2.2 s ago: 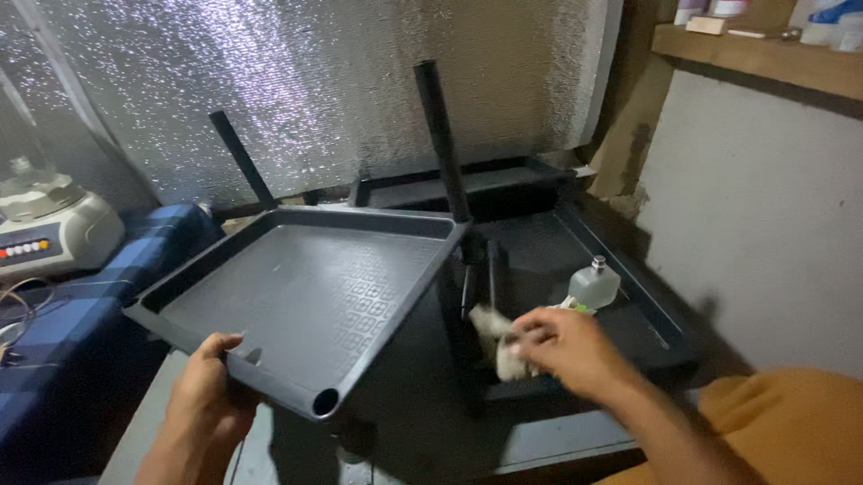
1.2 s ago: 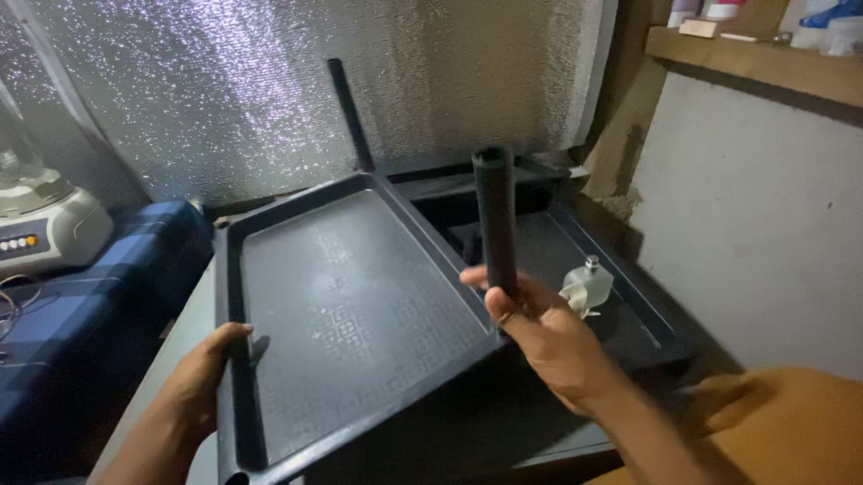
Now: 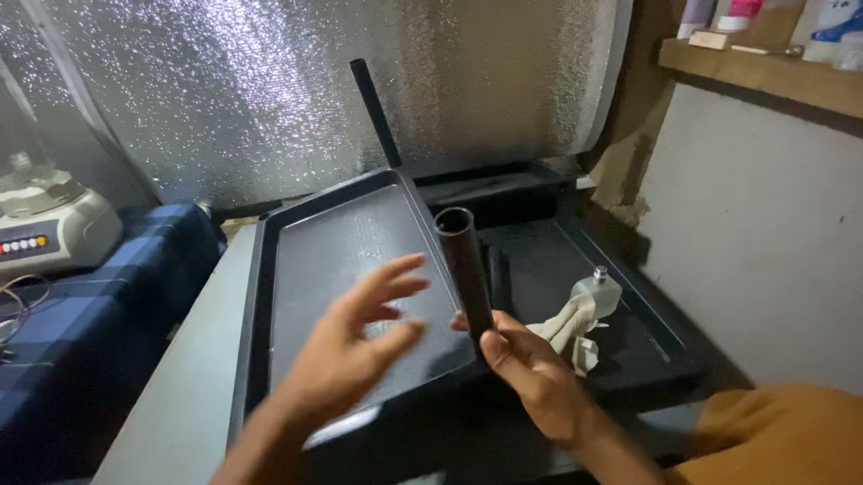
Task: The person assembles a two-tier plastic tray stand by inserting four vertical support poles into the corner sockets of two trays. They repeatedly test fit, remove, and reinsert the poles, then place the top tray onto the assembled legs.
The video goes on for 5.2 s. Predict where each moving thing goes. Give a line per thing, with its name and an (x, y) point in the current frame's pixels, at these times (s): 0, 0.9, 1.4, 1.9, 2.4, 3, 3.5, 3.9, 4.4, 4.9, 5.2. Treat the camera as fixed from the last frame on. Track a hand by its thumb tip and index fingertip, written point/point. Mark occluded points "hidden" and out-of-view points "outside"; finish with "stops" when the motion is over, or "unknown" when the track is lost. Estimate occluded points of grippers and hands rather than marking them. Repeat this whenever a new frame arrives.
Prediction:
black plastic tray: (348, 290) (343, 312) (350, 315) (353, 311) (353, 311) (351, 310) (356, 311) (338, 300) (339, 258) (318, 238) (361, 251)
black support pole: (465, 276) (442, 249) (445, 278) (510, 294) (528, 305) (512, 290) (512, 290) (512, 290) (512, 290) hidden hidden
black support pole: (376, 113) (369, 122) (376, 125) (378, 122) (375, 123) (372, 123) (373, 124) (343, 112) (399, 44) (458, 23) (586, 44)
left hand: (416, 325)/(418, 262) (476, 284)/(457, 277) (464, 280)/(448, 291) (467, 296)/(462, 319) (461, 347)/(449, 356) (435, 351)/(429, 361) (409, 338)/(408, 357) (359, 315)/(396, 339) (342, 339)/(395, 384) (282, 337)/(296, 337) (246, 348)/(266, 358)
right hand: (482, 332)/(460, 320) (467, 382)/(477, 308) (458, 399)/(474, 306) (519, 319)/(520, 328) (539, 318)/(533, 323) (500, 320)/(505, 337) (453, 311)/(478, 319) (437, 293)/(441, 326) (429, 283)/(436, 324) (384, 275)/(390, 282) (466, 197)/(465, 215)

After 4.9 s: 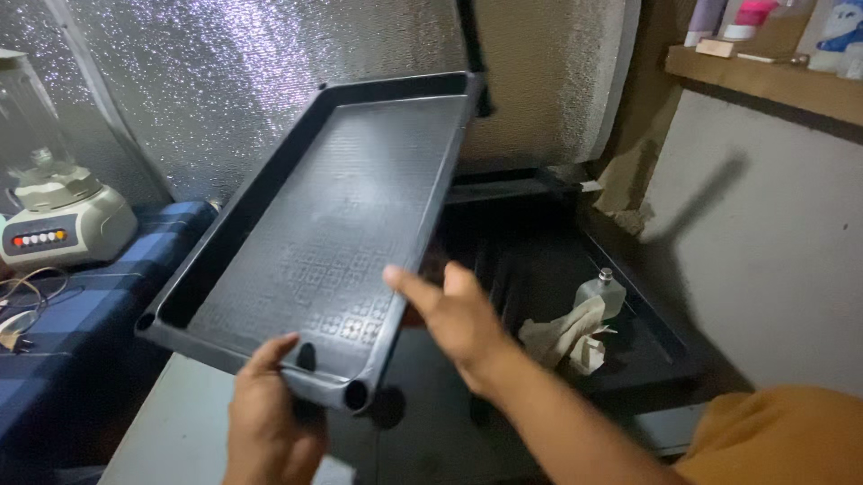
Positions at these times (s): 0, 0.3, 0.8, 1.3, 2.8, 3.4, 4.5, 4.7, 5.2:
black plastic tray: (330, 236) (371, 250) (380, 244) (360, 252) (341, 310) (338, 326) (326, 330) stops
black support pole: (471, 34) (592, 56) (603, 82) (600, 90) (489, 237) (497, 258) (493, 272) (490, 270) (468, 253)
left hand: (292, 331)/(305, 332) (257, 340)/(275, 352) (202, 286)/(182, 284) (354, 305)/(403, 344) (294, 368)/(306, 370) (284, 372)/(332, 394) (509, 316)/(497, 315) (515, 310)/(498, 293) (493, 270)/(468, 258)
right hand: (394, 272)/(398, 280) (474, 199)/(471, 218) (458, 230)/(443, 242) (437, 236)/(429, 257) (524, 314)/(494, 297) (516, 325)/(492, 331) (485, 362)/(480, 334) stops

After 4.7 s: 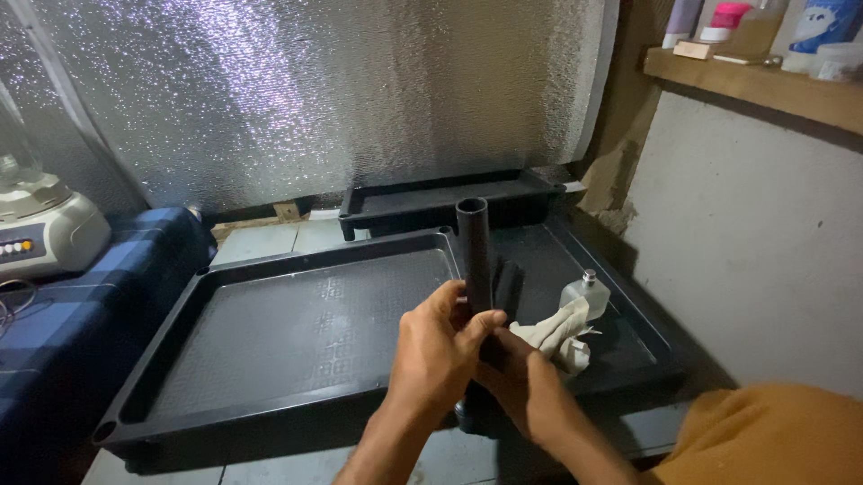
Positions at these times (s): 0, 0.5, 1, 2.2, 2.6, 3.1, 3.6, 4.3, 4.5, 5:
black plastic tray: (310, 337) (310, 339) (309, 341) (306, 339) (307, 336) (309, 324) (318, 305) (348, 266) (336, 259) (283, 253)
black support pole: (476, 272) (455, 257) (487, 262) (513, 297) stops
left hand: (500, 312)/(483, 295) (478, 273)/(454, 261) (504, 295)/(474, 279) (429, 334)/(435, 348) (343, 379)/(357, 427) (317, 367)/(337, 384) (311, 369)/(327, 374) (328, 350)/(349, 390) (321, 326)/(321, 382) (439, 269)/(408, 249)
right hand: (469, 365)/(467, 338) (465, 366)/(471, 337) (488, 342)/(496, 347) (474, 340)/(495, 341) (491, 344)/(493, 338) (493, 322)/(481, 320) (498, 310)/(485, 316) (475, 325)/(485, 334) (456, 333)/(452, 330) (395, 372)/(403, 357)

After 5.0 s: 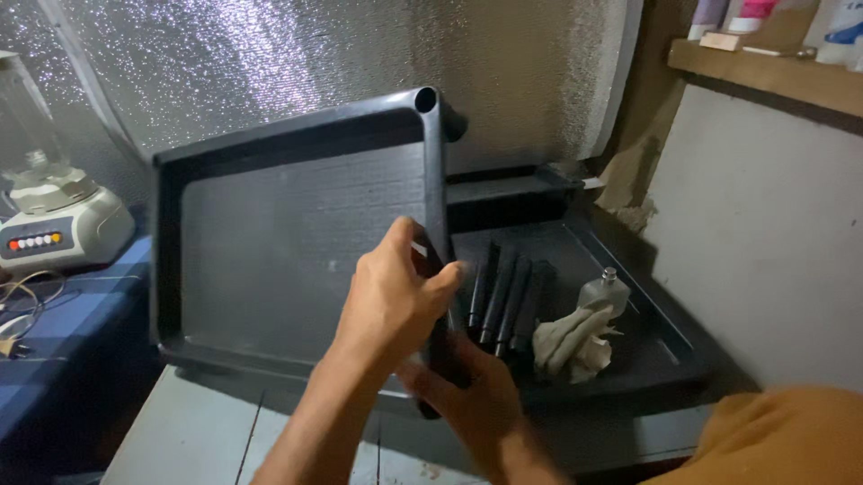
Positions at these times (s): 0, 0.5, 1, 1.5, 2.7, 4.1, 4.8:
black plastic tray: (303, 249) (342, 273) (290, 268) (280, 289) (257, 332) (294, 354) (286, 363)
short black plastic foot: (454, 125) (450, 141) (445, 160) (427, 190) (451, 276) (466, 328) (461, 337)
left hand: (458, 264)/(427, 244) (444, 330)/(423, 306) (410, 271)/(393, 269) (228, 196)/(238, 220) (293, 342)/(306, 337) (417, 353)/(423, 361) (439, 360)/(435, 326)
right hand: (415, 367)/(422, 352) (527, 190)/(479, 213) (430, 165)/(421, 162) (419, 226)/(408, 200) (446, 290)/(433, 283) (464, 342)/(462, 323) (457, 355)/(461, 335)

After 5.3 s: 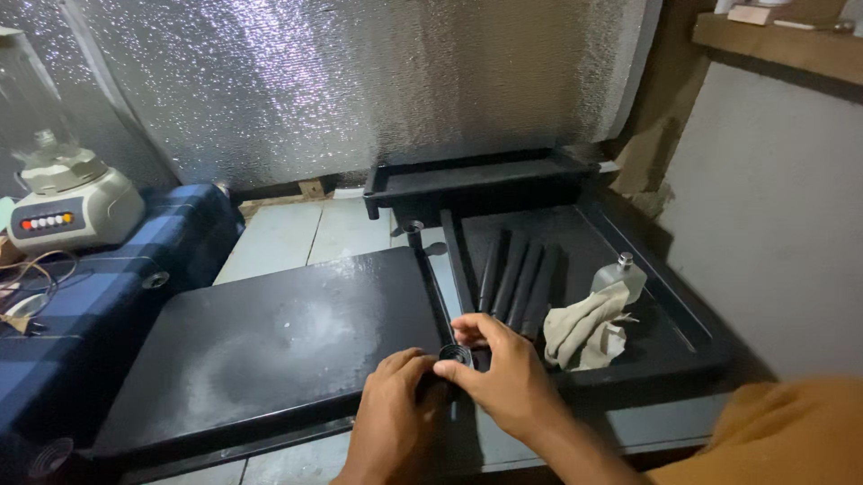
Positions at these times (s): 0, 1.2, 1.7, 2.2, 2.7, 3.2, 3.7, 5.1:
black plastic tray: (283, 353) (269, 353) (270, 354) (266, 357) (268, 361) (271, 357) (268, 348) (260, 363)
short black plastic foot: (454, 357) (448, 373) (452, 371) (451, 372) (451, 380) (451, 379) (445, 374) (443, 378)
left hand: (442, 390)/(434, 362) (400, 380)/(381, 345) (401, 380)/(383, 347) (405, 364)/(387, 324) (424, 368)/(401, 330) (417, 367)/(396, 335) (411, 363)/(394, 331) (416, 371)/(393, 331)
right hand: (442, 367)/(458, 323) (438, 398)/(438, 358) (441, 394)/(439, 353) (426, 390)/(444, 360) (433, 403)/(448, 363) (435, 395)/(445, 361) (422, 390)/(442, 358) (435, 398)/(447, 374)

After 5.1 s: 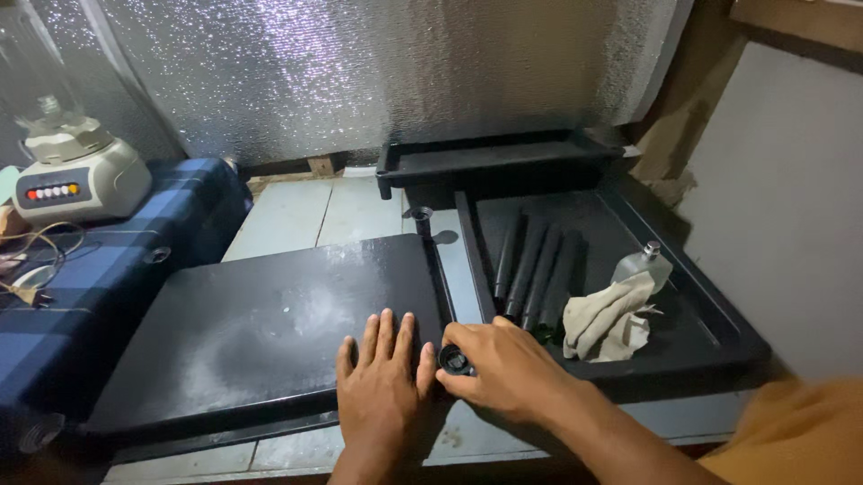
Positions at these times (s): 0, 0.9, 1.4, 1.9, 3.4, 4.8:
black plastic tray: (272, 337) (278, 321) (267, 312) (287, 312) (278, 319) (284, 320)
short black plastic foot: (456, 360) (453, 314) (437, 305) (454, 297) (437, 320) (459, 332)
left hand: (428, 351)/(406, 311) (379, 334)/(395, 348) (374, 309)/(398, 302) (410, 326)/(424, 320) (380, 336)/(390, 330) (393, 337)/(405, 334)
right hand: (447, 379)/(460, 356) (430, 337)/(445, 315) (398, 317)/(422, 289) (426, 283)/(437, 287) (393, 316)/(424, 287) (441, 350)/(467, 302)

